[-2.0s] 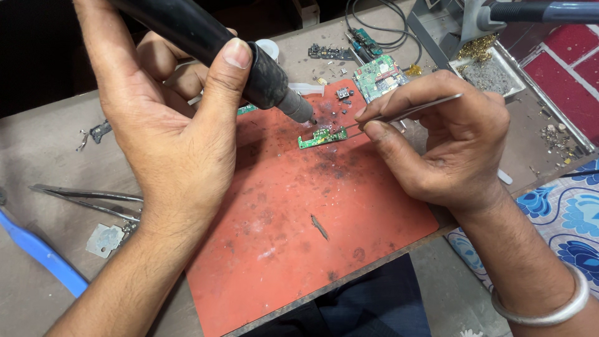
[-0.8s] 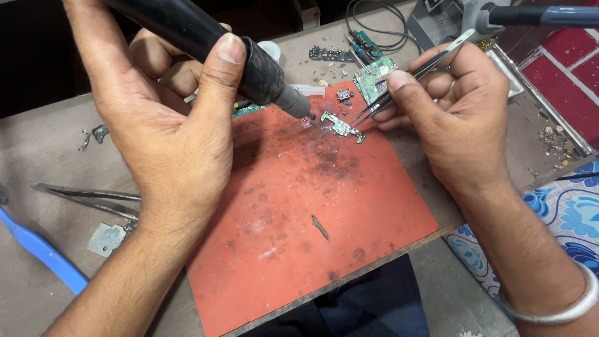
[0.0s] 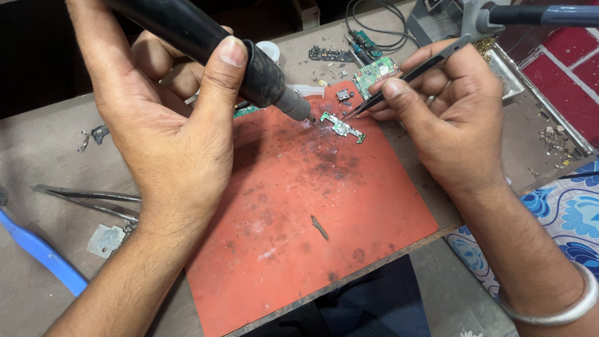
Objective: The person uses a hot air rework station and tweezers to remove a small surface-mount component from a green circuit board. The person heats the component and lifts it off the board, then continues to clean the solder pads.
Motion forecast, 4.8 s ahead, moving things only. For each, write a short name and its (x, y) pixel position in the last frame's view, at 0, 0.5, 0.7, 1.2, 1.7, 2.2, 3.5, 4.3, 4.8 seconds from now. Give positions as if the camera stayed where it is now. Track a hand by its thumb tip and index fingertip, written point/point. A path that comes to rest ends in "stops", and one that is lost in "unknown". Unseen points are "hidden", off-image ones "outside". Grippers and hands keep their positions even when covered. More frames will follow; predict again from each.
straight metal tweezers: (407, 78) (405, 78) (399, 82) (426, 82) (417, 82) (412, 78) (399, 90) (414, 74) (412, 74)
small narrow green circuit board: (342, 128) (342, 128) (339, 132) (339, 132) (328, 130) (322, 127) (321, 129) stops
left hand: (230, 63)/outside (233, 53)/outside (229, 61)/outside (229, 60)/outside (232, 43)/outside (229, 51)/outside (229, 52)/outside (232, 52)/outside (235, 45)/outside
right hand: (391, 82)/(405, 63) (388, 85)/(402, 71) (383, 88)/(396, 66) (410, 80)/(420, 69) (399, 83)/(410, 67) (391, 88)/(406, 64) (378, 97)/(391, 74) (396, 78)/(413, 58) (394, 78)/(405, 63)

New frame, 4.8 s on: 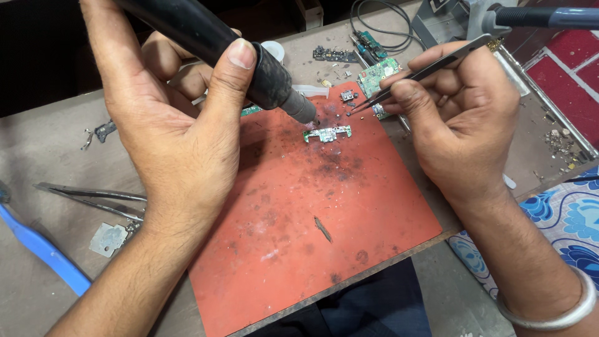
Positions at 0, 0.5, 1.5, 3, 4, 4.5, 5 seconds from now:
straight metal tweezers: (419, 75) (413, 80) (413, 79) (392, 87) stops
left hand: (243, 43)/outside (243, 47)/outside (240, 49)/outside (243, 50)/outside (246, 45)/outside (245, 48)/outside (243, 57)/outside
right hand: (401, 79)/(413, 64) (394, 84)/(406, 70) (393, 84)/(408, 68) (379, 93)/(390, 78) (374, 100)/(388, 84) stops

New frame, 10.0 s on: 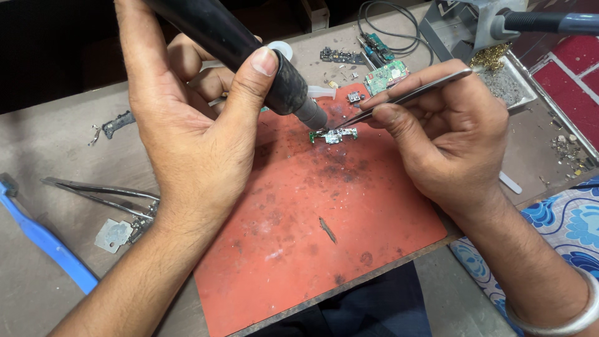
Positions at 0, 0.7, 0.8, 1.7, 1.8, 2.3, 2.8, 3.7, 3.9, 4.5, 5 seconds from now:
left hand: (264, 50)/outside (261, 58)/outside (262, 55)/outside (260, 62)/outside (260, 59)/outside (262, 52)/outside (264, 58)/outside stops

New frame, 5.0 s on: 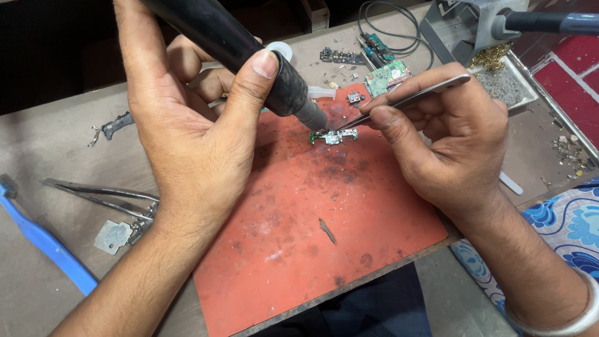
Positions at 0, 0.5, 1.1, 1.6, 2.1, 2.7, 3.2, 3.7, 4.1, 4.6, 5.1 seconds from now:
left hand: (262, 59)/outside (262, 61)/outside (271, 50)/outside (261, 59)/outside (266, 68)/outside (269, 59)/outside (269, 57)/outside (277, 52)/outside (280, 57)/outside (272, 60)/outside (269, 64)/outside

